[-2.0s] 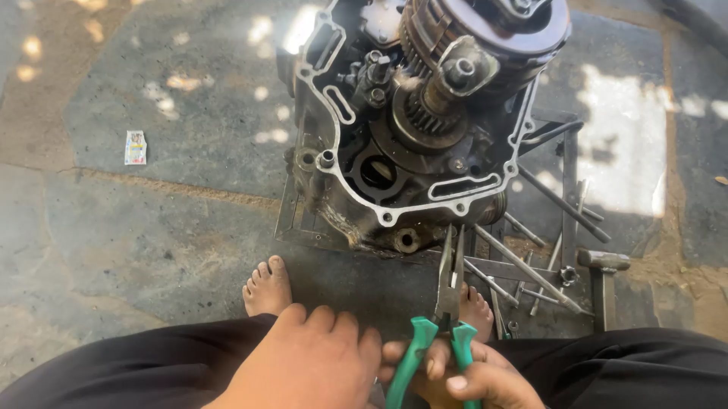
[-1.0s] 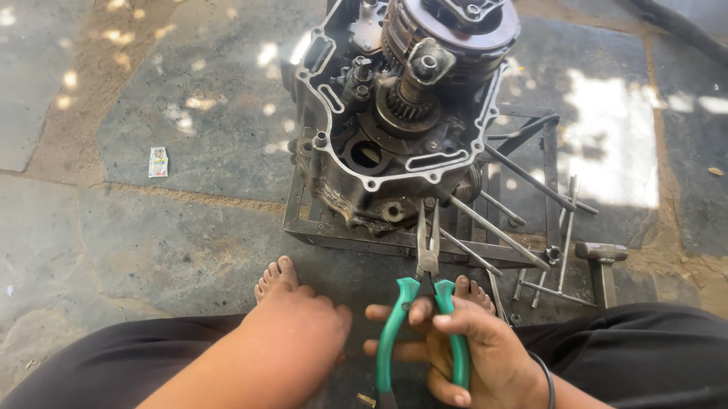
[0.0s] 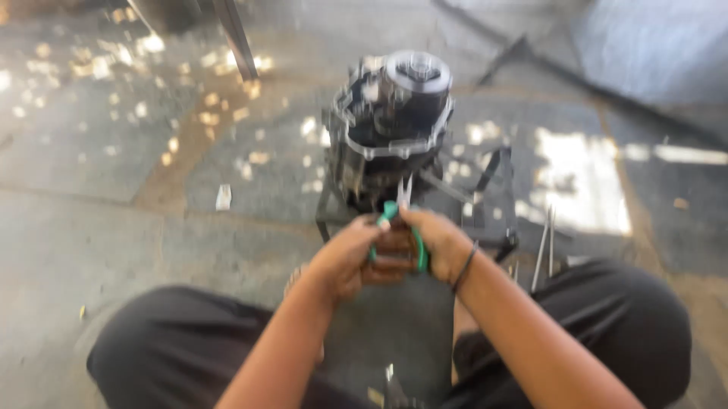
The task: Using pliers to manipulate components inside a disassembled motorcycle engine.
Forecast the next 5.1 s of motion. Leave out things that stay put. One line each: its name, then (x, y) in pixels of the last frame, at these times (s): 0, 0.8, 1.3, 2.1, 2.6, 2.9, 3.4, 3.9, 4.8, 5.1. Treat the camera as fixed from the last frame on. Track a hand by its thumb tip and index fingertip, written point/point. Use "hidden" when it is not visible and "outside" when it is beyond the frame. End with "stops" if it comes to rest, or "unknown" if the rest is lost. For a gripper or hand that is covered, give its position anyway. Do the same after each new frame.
green-handled needle-nose pliers: (402, 210) (404, 212) (405, 216) (413, 217) (411, 224) (405, 221) (382, 210) (377, 211) (380, 192) (378, 195)
left hand: (387, 220)/(400, 224) (384, 225)/(394, 248) (364, 217)/(423, 237) (407, 234)/(437, 228) (414, 244)/(438, 243) (401, 236)/(402, 238) (354, 216)/(347, 209) (350, 218)/(349, 214) (367, 208)/(362, 202) (349, 214)/(342, 190)
right hand: (404, 207)/(389, 223) (414, 200)/(389, 222) (410, 201)/(390, 234) (449, 208)/(428, 225) (421, 240)/(439, 226) (405, 225)/(398, 245) (382, 213)/(358, 218) (378, 212)/(354, 220) (396, 177)/(366, 182) (381, 185)/(349, 181)

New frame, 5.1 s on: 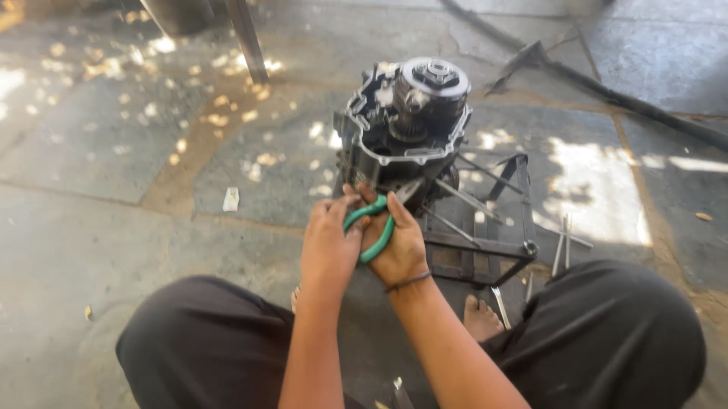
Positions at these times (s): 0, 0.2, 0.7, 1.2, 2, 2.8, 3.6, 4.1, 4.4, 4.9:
green-handled needle-nose pliers: (391, 203) (396, 207) (385, 204) (387, 201) (386, 202) (388, 206) (388, 217) (394, 210) (396, 207) (405, 213)
left hand: (361, 222)/(354, 197) (360, 222)/(357, 203) (348, 212)/(338, 201) (346, 213)/(342, 194) (383, 237)/(332, 201) (371, 233)/(337, 226) (387, 267)/(332, 233) (385, 274)/(340, 237) (389, 272)/(340, 232) (409, 276)/(354, 240)
right hand: (394, 193)/(362, 188) (399, 198)/(361, 191) (388, 199)/(354, 193) (390, 195)/(359, 190) (379, 192)/(372, 205) (377, 196)/(373, 208) (383, 207)/(375, 221) (387, 200)/(379, 214) (387, 200)/(383, 211) (397, 206)/(391, 216)

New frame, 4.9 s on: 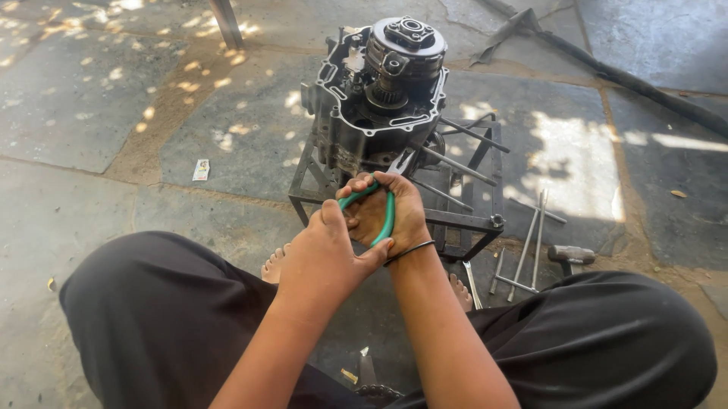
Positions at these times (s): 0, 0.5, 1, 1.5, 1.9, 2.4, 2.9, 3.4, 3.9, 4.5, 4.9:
green-handled needle-nose pliers: (387, 181) (389, 179) (395, 184) (426, 197) (443, 206) (400, 177) (402, 169) (405, 167) (409, 190) (411, 185) (408, 181)
left hand: (388, 247)/(332, 208) (406, 241)/(347, 214) (422, 242)/(356, 218) (450, 268)/(398, 243) (414, 239)/(395, 241) (355, 191)/(352, 205) (350, 175)/(343, 188) (353, 166)/(342, 185) (374, 204)/(357, 207) (374, 192)/(363, 209) (371, 195)/(376, 209)
right hand: (379, 173)/(371, 184) (382, 173)/(377, 185) (389, 177)/(382, 188) (422, 190)/(420, 205) (433, 215)/(416, 210) (390, 186)/(363, 168) (396, 167)/(364, 160) (407, 160)/(373, 159) (400, 192)/(372, 193) (411, 191)/(377, 192) (410, 172)/(386, 187)

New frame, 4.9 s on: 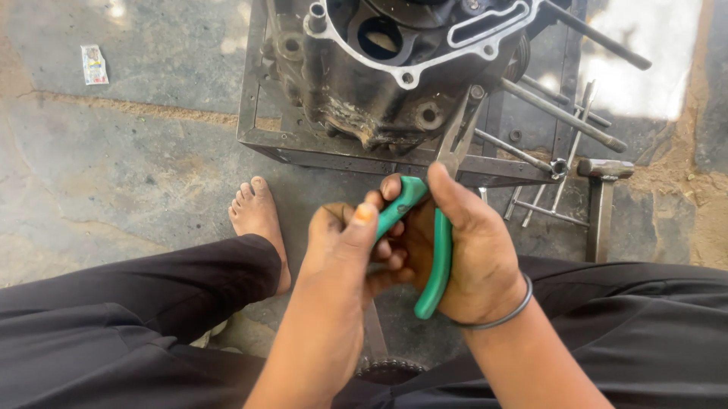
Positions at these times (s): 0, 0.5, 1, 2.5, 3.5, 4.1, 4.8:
green-handled needle-nose pliers: (437, 182) (434, 185) (445, 212) (426, 249) (445, 192) (429, 189) (453, 186)
left hand: (366, 218)/(374, 222) (407, 224)/(462, 268) (437, 241)/(477, 251) (430, 274)/(425, 253) (419, 210)/(416, 200) (418, 204)/(407, 194) (434, 203)/(435, 195)
right hand: (443, 164)/(394, 193) (436, 154)/(388, 203) (486, 187)/(420, 214) (460, 269)/(432, 259) (490, 208)/(448, 214) (463, 202)/(433, 207) (495, 194)/(471, 204)

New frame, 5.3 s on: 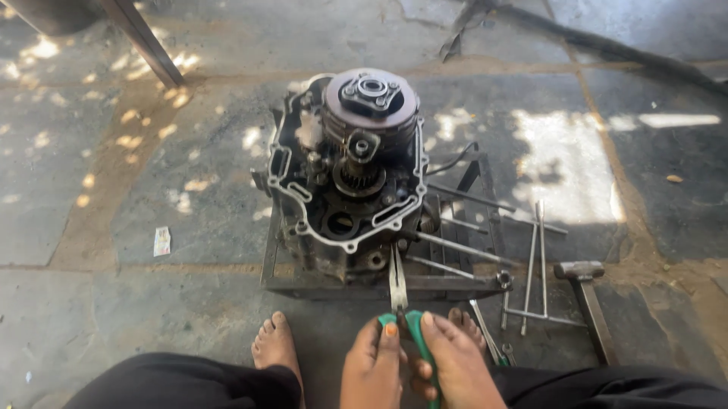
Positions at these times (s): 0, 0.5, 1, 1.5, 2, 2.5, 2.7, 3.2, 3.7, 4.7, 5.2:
green-handled needle-nose pliers: (400, 312) (405, 312) (412, 310) (399, 315) (401, 305) (398, 307) (399, 309) (401, 306) (402, 307) (426, 301) (406, 308)
left hand: (389, 324)/(398, 315) (390, 321)/(401, 322) (401, 326)/(406, 325) (390, 327)/(403, 331) (388, 317)/(402, 320) (385, 315)/(395, 319) (385, 318)/(397, 320) (387, 314)/(402, 316) (389, 316)/(405, 320) (428, 315)/(445, 315) (427, 327)/(418, 305)
right hand: (427, 315)/(412, 329) (434, 312)/(415, 325) (442, 310)/(422, 322) (423, 328)/(400, 344) (423, 319)/(405, 319) (423, 320)/(411, 322) (425, 323)/(413, 325) (428, 317)/(406, 318) (429, 318)/(406, 317) (446, 304)/(441, 304) (440, 317)/(412, 311)

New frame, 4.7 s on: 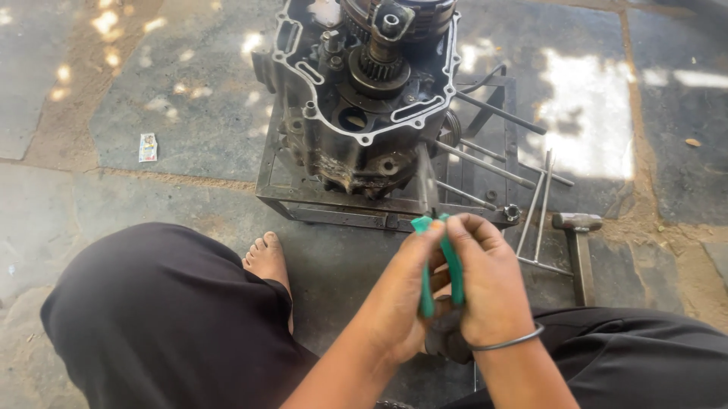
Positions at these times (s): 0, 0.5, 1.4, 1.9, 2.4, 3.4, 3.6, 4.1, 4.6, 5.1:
green-handled needle-nose pliers: (433, 216) (411, 220) (494, 201) (487, 193) (350, 227) (304, 186) (335, 181) (348, 176) (346, 177) (354, 173)
left hand: (435, 225)/(452, 230) (433, 235)/(423, 221) (452, 370)/(422, 300) outside/(417, 381) (319, 283)/(317, 271) unknown
right hand: (453, 222)/(447, 225) (447, 231)/(416, 226) (487, 231)/(515, 190) (484, 221)/(515, 175) (379, 276)/(349, 252) (354, 218)/(298, 214) (340, 238)/(335, 200) (360, 231)/(365, 175) (363, 231)/(367, 178) (377, 229)/(376, 178)

